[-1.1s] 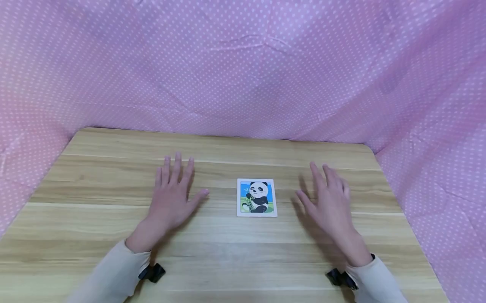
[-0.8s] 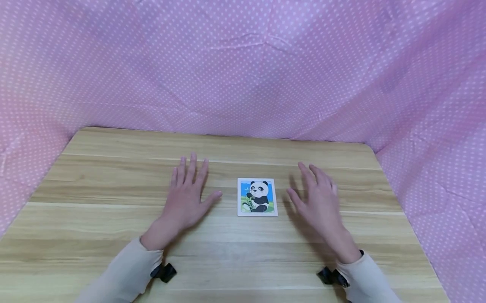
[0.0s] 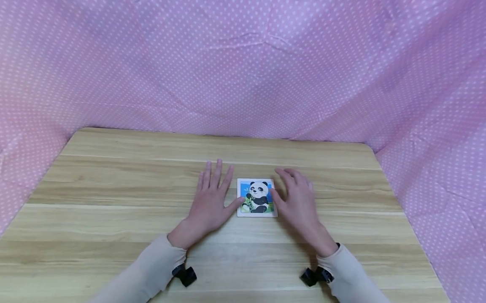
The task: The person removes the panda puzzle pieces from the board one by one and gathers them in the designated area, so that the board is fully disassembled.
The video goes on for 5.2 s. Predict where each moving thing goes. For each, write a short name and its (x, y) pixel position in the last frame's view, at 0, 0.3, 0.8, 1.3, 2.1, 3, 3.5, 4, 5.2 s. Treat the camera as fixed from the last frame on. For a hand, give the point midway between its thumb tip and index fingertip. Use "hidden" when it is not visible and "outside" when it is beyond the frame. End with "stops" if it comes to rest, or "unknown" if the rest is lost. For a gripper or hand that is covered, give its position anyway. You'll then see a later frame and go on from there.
left hand: (236, 182) (238, 185) (239, 187) (239, 192) (239, 193) unknown
right hand: (272, 180) (261, 183) (253, 184) (248, 186) (243, 186) stops

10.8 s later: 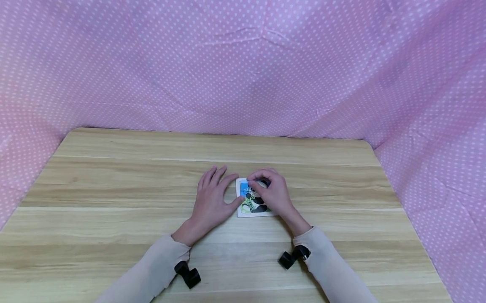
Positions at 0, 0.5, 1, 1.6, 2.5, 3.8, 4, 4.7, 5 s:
blue sky corner puzzle piece: (245, 186) (246, 181) (258, 177) (279, 177) (295, 180) (288, 178) stops
right hand: (247, 182) (249, 178) (263, 173) (283, 174) (299, 175) (292, 174) stops

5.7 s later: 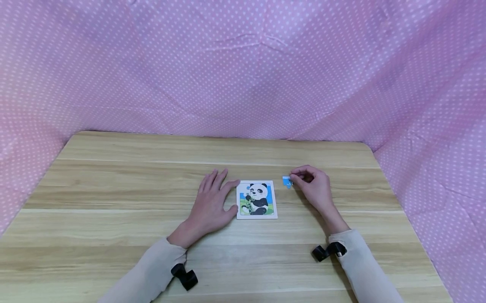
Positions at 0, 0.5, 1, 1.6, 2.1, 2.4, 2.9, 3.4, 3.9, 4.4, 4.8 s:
right hand: (291, 175) (278, 179) (261, 185) (249, 193) (246, 199) (246, 201) (246, 201) (247, 200) (248, 199) stops

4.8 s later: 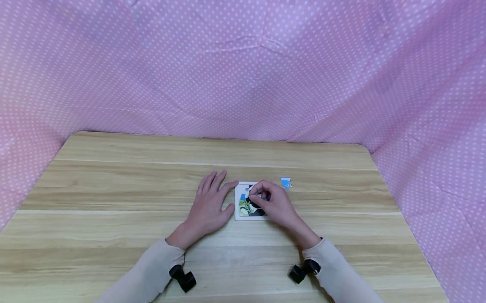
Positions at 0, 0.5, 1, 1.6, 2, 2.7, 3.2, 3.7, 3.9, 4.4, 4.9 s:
blue-green puzzle piece with panda paw: (245, 200) (246, 198) (249, 194) (261, 191) (273, 194) (286, 198) stops
right hand: (248, 198) (249, 196) (252, 192) (265, 190) (280, 193) (292, 196) (293, 195) (292, 193) (292, 194) (293, 193) (287, 193)

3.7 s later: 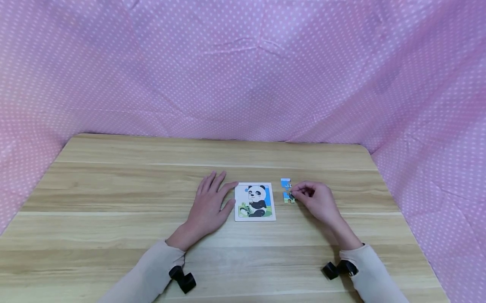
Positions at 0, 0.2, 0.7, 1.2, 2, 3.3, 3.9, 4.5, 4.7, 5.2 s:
right hand: (292, 194) (292, 194) (292, 194) (287, 194) (260, 207) (244, 209) stops

